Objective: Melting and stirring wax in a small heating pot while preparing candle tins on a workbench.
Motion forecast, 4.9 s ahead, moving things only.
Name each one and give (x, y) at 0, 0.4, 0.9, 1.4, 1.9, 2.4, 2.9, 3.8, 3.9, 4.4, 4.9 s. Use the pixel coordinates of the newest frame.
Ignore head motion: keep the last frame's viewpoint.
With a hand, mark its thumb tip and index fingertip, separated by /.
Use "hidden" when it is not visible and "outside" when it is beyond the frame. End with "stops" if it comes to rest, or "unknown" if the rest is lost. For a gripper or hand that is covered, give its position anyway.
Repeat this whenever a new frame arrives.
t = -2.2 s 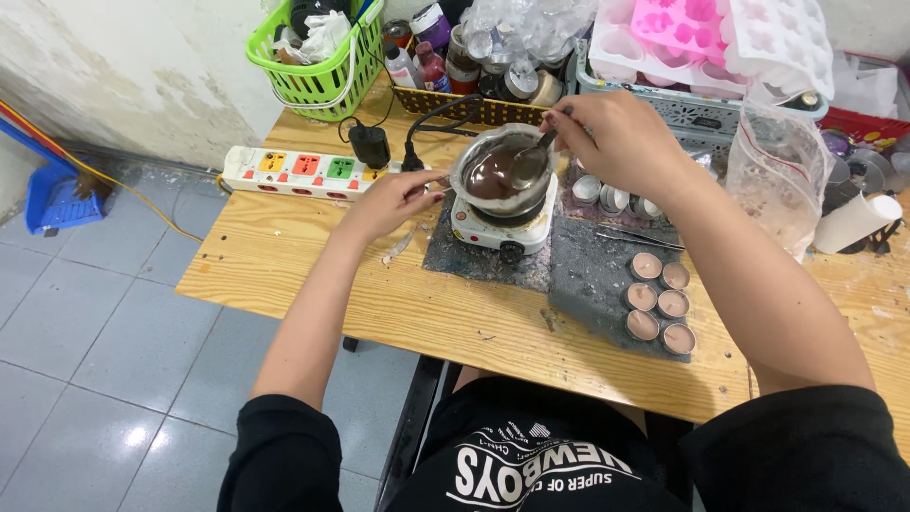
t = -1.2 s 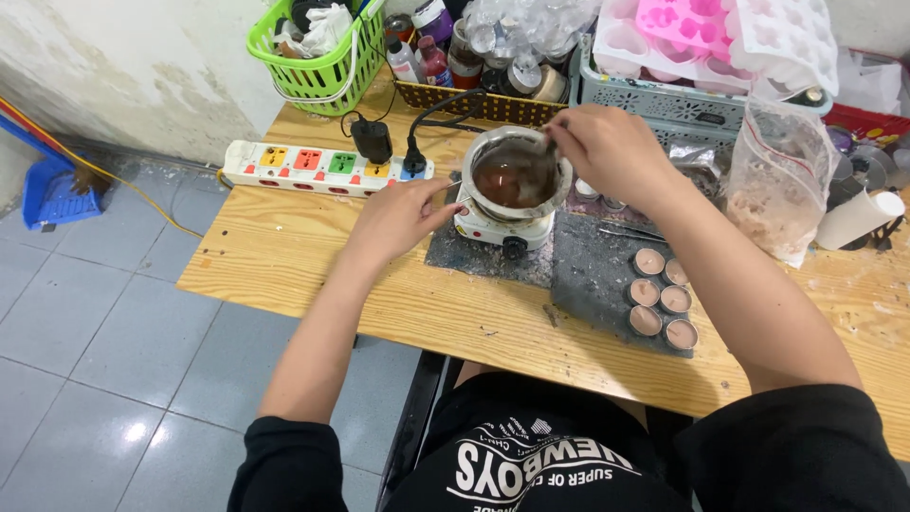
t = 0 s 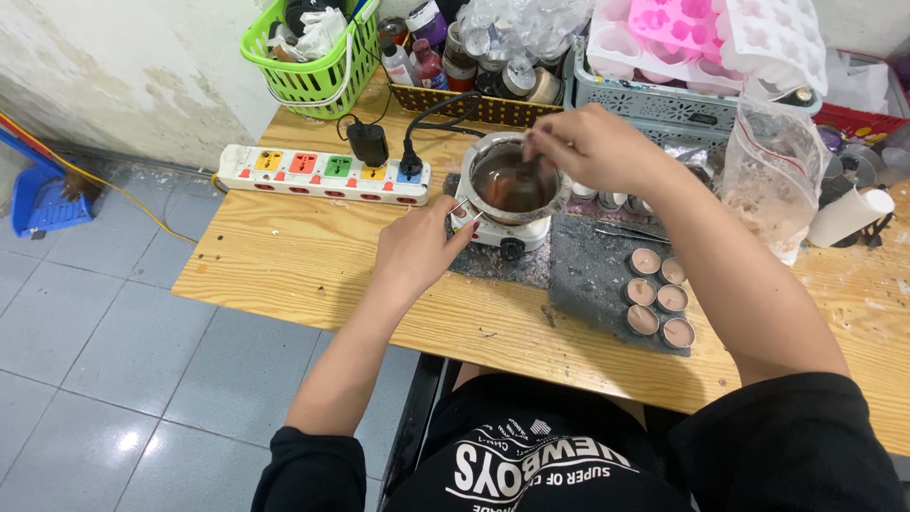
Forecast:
metal spoon: (530, 165) (540, 165) (536, 152) (530, 146) (535, 149) (555, 175) (564, 139) (559, 181) (553, 190) (555, 153) (559, 180)
left hand: (473, 226)/(454, 217) (460, 212)/(443, 196) (464, 210)/(452, 196) (461, 206)/(456, 182) (451, 199)/(455, 175) (461, 209)/(456, 183) (502, 238)/(499, 232) (517, 228)/(543, 244) (520, 228)/(545, 244) stops
right hand: (527, 146)/(525, 159) (546, 157)/(538, 157) (552, 139)/(551, 138) (566, 148)/(551, 137) (606, 153)/(555, 148) (585, 178)/(572, 169) (591, 109)/(586, 117) (586, 190)/(583, 180) (583, 192)/(580, 186) (586, 150)/(577, 143) (603, 159)/(581, 169)

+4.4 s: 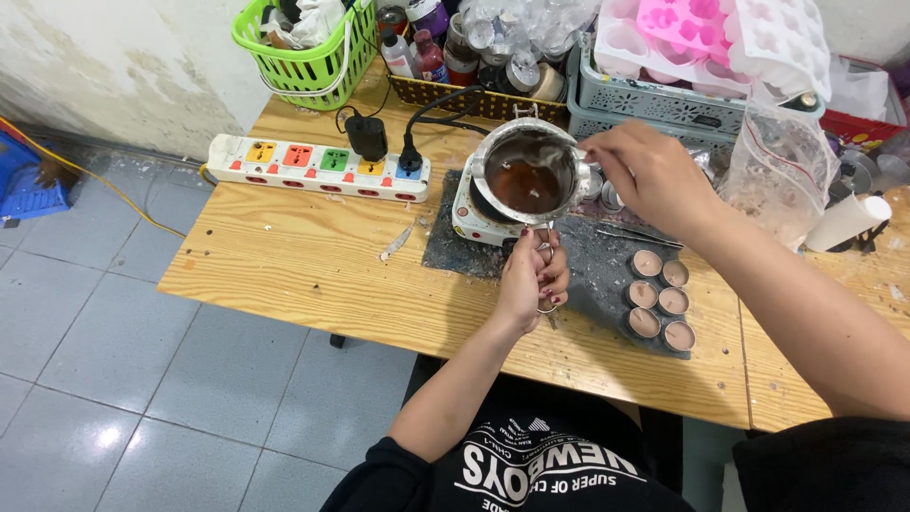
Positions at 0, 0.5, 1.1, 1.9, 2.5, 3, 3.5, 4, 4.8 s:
metal spoon: (567, 152) (566, 180) (585, 156) (562, 185) (554, 154) (563, 164) (540, 132) (577, 138) (528, 137)
left hand: (527, 230)/(554, 248) (526, 229)/(555, 249) (526, 230)/(554, 251) (530, 229)/(556, 248) (515, 216)/(543, 228) (513, 211)/(542, 224) (516, 212)/(544, 224) (471, 192)/(485, 189) (443, 143)/(472, 140)
right hand: (599, 150)/(590, 142) (612, 160)/(589, 169) (646, 133)/(623, 144) (591, 202)/(584, 187) (566, 112)/(575, 119) (562, 99)/(573, 114) (544, 80)/(552, 91) (583, 83)/(591, 101) (546, 100)/(539, 112)

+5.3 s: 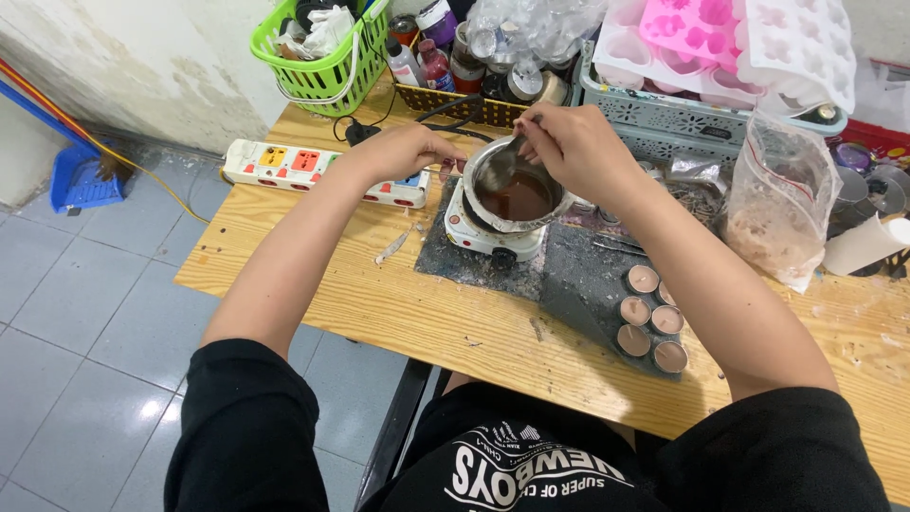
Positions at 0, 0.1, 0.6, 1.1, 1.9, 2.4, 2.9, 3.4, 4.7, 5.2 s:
small metal melting pot with wire handle: (518, 183) (517, 183) (521, 186) (515, 197) (498, 201) (496, 199) (495, 199) (502, 200) stops
metal spoon: (512, 151) (507, 162) (544, 182) (534, 182) (511, 208) (531, 201) (512, 213) (535, 205) (545, 169) (534, 199)
left hand: (437, 159)/(464, 155) (438, 162)/(466, 157) (446, 203)/(461, 195) (475, 251)/(463, 226) (473, 267)/(456, 240) (472, 268)/(453, 239) (473, 268)/(455, 240) stops
right hand: (526, 122)/(527, 126) (526, 131)/(520, 138) (549, 159)/(544, 167) (551, 153)/(562, 168) (532, 196)/(526, 196) (548, 184)/(549, 189) (530, 206)/(521, 201) (554, 196)/(553, 200) (597, 161)/(584, 168) (557, 185)/(546, 190)

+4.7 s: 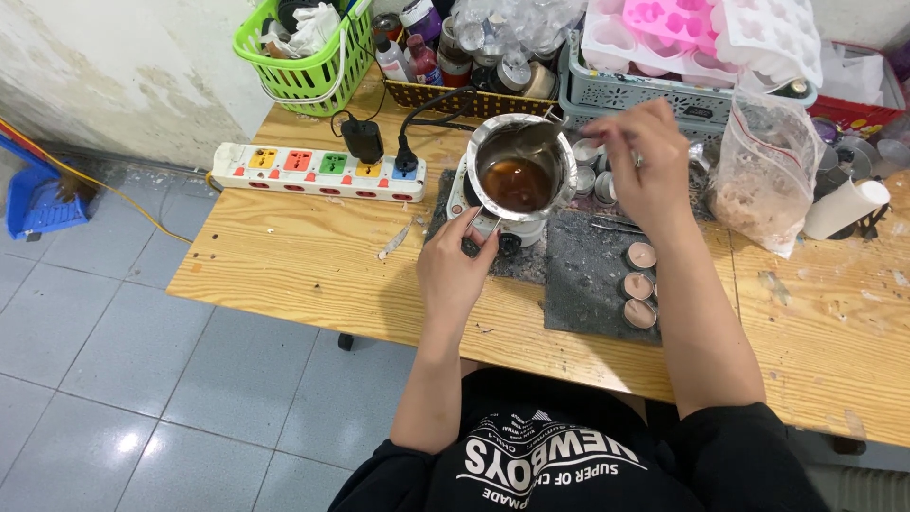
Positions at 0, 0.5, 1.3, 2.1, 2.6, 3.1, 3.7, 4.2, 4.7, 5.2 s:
metal spoon: (562, 131) (547, 165) (558, 177) (561, 171) (563, 148) (574, 143) (585, 131) (566, 156) (571, 154) (560, 136)
left hand: (495, 235)/(475, 208) (496, 235)/(477, 209) (495, 237)/(476, 209) (472, 203)/(466, 179) (464, 201)/(446, 193) (464, 188)/(441, 184) (474, 197)/(450, 192) (484, 207)/(460, 203) (496, 209)/(472, 208) (486, 204)/(472, 187)
right hand: (613, 118)/(599, 127) (570, 149)/(558, 155) (571, 157)/(573, 162) (566, 165)/(563, 157) (589, 142)/(586, 134) (601, 136)/(597, 130) (615, 119)/(603, 119) (578, 140)/(577, 138) (571, 124)/(576, 142) (584, 122)/(576, 113)

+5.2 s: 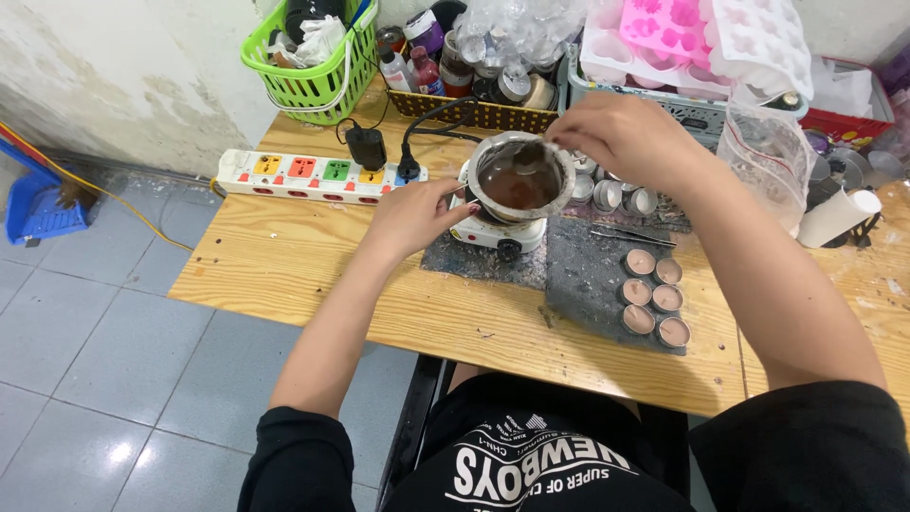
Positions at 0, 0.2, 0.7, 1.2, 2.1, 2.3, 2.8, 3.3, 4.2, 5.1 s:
metal spoon: (542, 148) (523, 157) (546, 158) (548, 148) (542, 155) (559, 169) (561, 169) (543, 151) (520, 133) (535, 140)
left hand: (472, 212)/(460, 196) (468, 199)/(462, 180) (457, 193)/(461, 169) (464, 193)/(464, 172) (467, 197)/(465, 174) (473, 205)/(463, 190) (498, 216)/(472, 219) (478, 199)/(465, 191) (458, 182)/(464, 161) (478, 210)/(464, 201)
right hand: (565, 135)/(557, 126) (558, 163)/(532, 161) (610, 170)/(565, 159) (589, 158)/(566, 145) (579, 164)/(564, 157) (569, 169)/(568, 157) (560, 115)/(579, 127) (544, 105)/(540, 114) (536, 101)/(537, 105) (548, 123)/(544, 120)

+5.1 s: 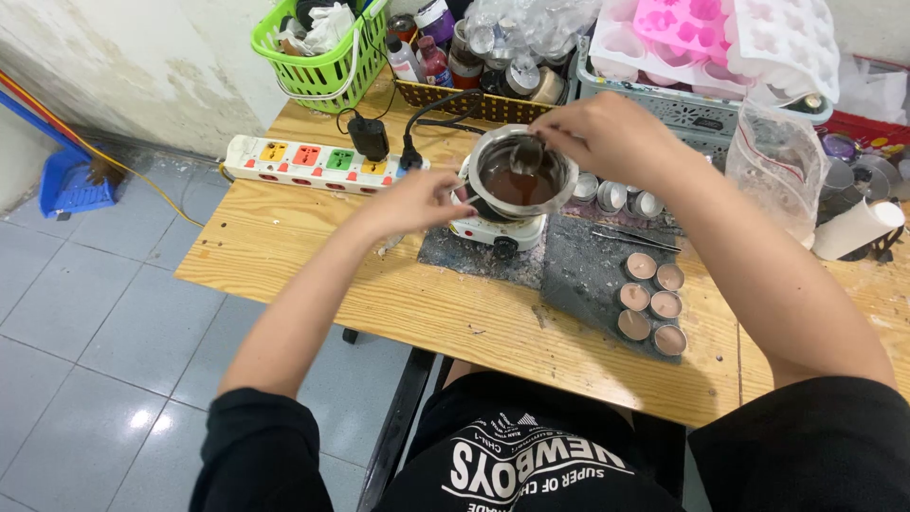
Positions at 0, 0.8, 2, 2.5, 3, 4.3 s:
metal spoon: (532, 148) (527, 147) (551, 177) (548, 176) (560, 173) (553, 184)
left hand: (474, 215)/(461, 205) (533, 218)/(566, 233) (545, 220)/(572, 231) (544, 221)/(573, 233) (540, 222)/(573, 234) (525, 232)/(558, 233)
right hand: (545, 131)/(541, 128) (589, 150)/(545, 144) (577, 180)/(569, 170) (564, 178)/(565, 166) (576, 165)/(575, 158) (575, 163)/(565, 174)

